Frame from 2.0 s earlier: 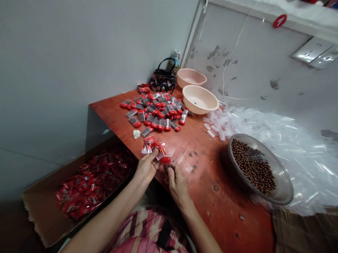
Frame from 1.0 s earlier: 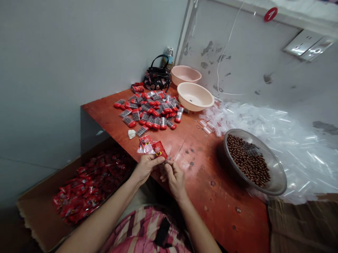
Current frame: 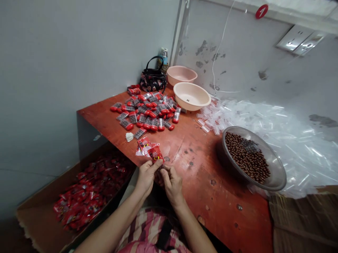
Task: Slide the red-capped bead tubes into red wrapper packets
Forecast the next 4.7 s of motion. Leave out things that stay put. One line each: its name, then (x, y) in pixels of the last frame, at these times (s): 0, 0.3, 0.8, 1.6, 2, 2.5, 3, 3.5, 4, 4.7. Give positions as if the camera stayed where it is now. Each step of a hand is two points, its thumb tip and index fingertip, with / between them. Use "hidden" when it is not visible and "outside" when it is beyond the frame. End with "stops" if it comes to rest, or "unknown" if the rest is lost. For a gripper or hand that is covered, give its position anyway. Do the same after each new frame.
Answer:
red-capped bead tube: (169, 126) (169, 126) (169, 126) (169, 126) (169, 126) (169, 126) (169, 126) (169, 126) (169, 131) (157, 155)
red wrapper packet: hidden hidden hidden hidden hidden hidden (153, 148) (152, 151) (142, 150) (145, 148)
left hand: (161, 161)/(161, 166) (162, 165)/(163, 171) (160, 167)/(161, 171) (131, 138)/(130, 132) (154, 154)/(155, 146) (147, 148)/(148, 141) (151, 154)/(154, 145) (152, 153)/(151, 158) (141, 148)/(141, 148) (144, 147)/(144, 146)
right hand: (164, 170)/(162, 169) (166, 167)/(164, 171) (159, 170)/(164, 170) (159, 169)/(161, 174) (166, 165)/(166, 169) (163, 156)/(165, 160) (157, 148)/(160, 144) (164, 137)/(164, 137) (172, 132)/(170, 128) (161, 160)/(157, 160)

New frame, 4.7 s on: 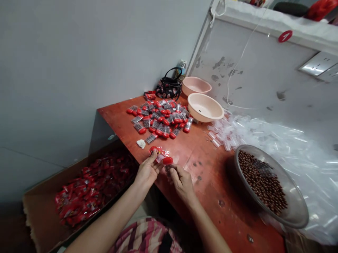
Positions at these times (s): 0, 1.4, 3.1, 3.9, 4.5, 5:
red-capped bead tube: (168, 164) (170, 166) (168, 171) (164, 171) (163, 173) (145, 170)
red wrapper packet: (157, 155) (168, 155) (165, 164) (160, 162) (161, 165) (143, 167)
left hand: (156, 154)/(156, 153) (170, 161)/(171, 165) (168, 168)/(168, 171) (163, 168)/(165, 169) (164, 173)/(166, 178) (144, 172)/(149, 174)
right hand: (172, 170)/(167, 170) (174, 172)/(169, 169) (174, 169)/(170, 173) (169, 178)/(169, 177) (168, 183)/(168, 183) (154, 181)/(161, 178)

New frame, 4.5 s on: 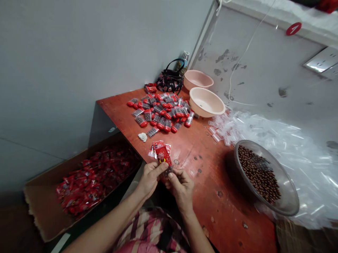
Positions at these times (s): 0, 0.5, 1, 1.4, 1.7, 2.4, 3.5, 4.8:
red-capped bead tube: (166, 165) (148, 162) hidden hidden hidden hidden hidden hidden
red wrapper packet: (164, 157) (146, 159) hidden hidden hidden hidden hidden hidden
red-capped bead tube: (167, 126) (167, 126) (167, 126) (167, 126) (167, 126) (163, 125) (170, 159) (171, 156)
red wrapper packet: hidden hidden hidden (164, 149) (164, 148) (149, 146) (166, 148) (170, 149)
left hand: (167, 165)/(169, 170) (148, 164)/(152, 166) (159, 153)/(158, 144) (161, 152)/(164, 146) (162, 153)/(159, 143) (149, 147)/(149, 148) (165, 147)/(166, 148) (172, 156)/(173, 161)
right hand: (171, 175)/(171, 174) (158, 172)/(164, 170) (170, 162)/(170, 167) (170, 152)/(171, 151) (169, 147)/(171, 143) (170, 128)/(166, 125) (171, 164)/(169, 163) (173, 161)/(171, 162)

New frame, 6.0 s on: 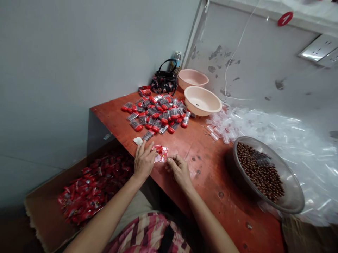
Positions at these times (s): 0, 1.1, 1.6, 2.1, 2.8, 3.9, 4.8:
red-capped bead tube: (173, 128) (171, 133) (163, 163) (166, 164) (165, 164) (151, 168) hidden
red wrapper packet: (158, 152) (147, 152) (154, 151) (161, 153) (162, 153) (148, 161) hidden
left hand: (156, 154)/(158, 149) (147, 152)/(147, 155) (154, 151)/(154, 151) (164, 158)/(164, 160) (166, 160)/(166, 163) (153, 168)/(155, 172) (157, 156)/(160, 151)
right hand: (169, 158)/(168, 161) (175, 135)/(173, 135) (168, 168)/(165, 165) (169, 170)/(168, 166) (170, 166)/(168, 165) (156, 172)/(160, 170) (168, 159)/(168, 160)

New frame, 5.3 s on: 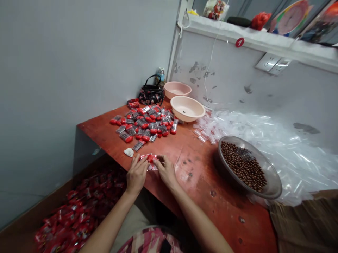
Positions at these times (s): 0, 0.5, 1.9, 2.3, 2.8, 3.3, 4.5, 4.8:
red-capped bead tube: hidden hidden (163, 167) (162, 167) (159, 169) (156, 171) hidden hidden
right hand: (156, 161)/(156, 158) (154, 152)/(153, 149) (164, 172)/(162, 171) (164, 172)/(162, 174) (165, 171)/(164, 169) (161, 178)/(161, 177) (161, 169)/(161, 172) (159, 166)/(158, 168)

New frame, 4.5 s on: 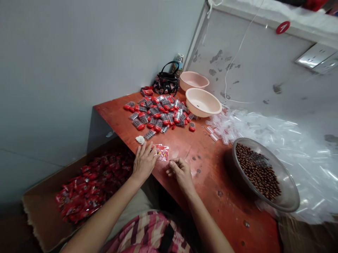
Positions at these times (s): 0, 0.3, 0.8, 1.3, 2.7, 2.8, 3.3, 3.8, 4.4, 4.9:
red-capped bead tube: (192, 126) (192, 126) (192, 126) (192, 126) (179, 164) (178, 164) (176, 163) stops
red wrapper packet: (158, 151) (161, 151) (162, 152) (165, 152) (165, 151) (166, 153) (172, 152) (173, 152) (172, 152) (172, 155)
left hand: (160, 157)/(159, 148) (159, 154)/(163, 149) (159, 155)/(163, 151) (164, 153)/(166, 154) (165, 152)/(164, 150) (165, 152)/(165, 151) (173, 156)/(173, 155) (176, 159)/(176, 159) (176, 160)/(175, 164) (177, 163)/(175, 166)
right hand: (172, 161)/(172, 164) (170, 158)/(169, 159) (168, 154)/(167, 152) (172, 144)/(171, 141) (183, 171)/(178, 169) (183, 171)/(178, 170) (180, 171)/(176, 169) stops

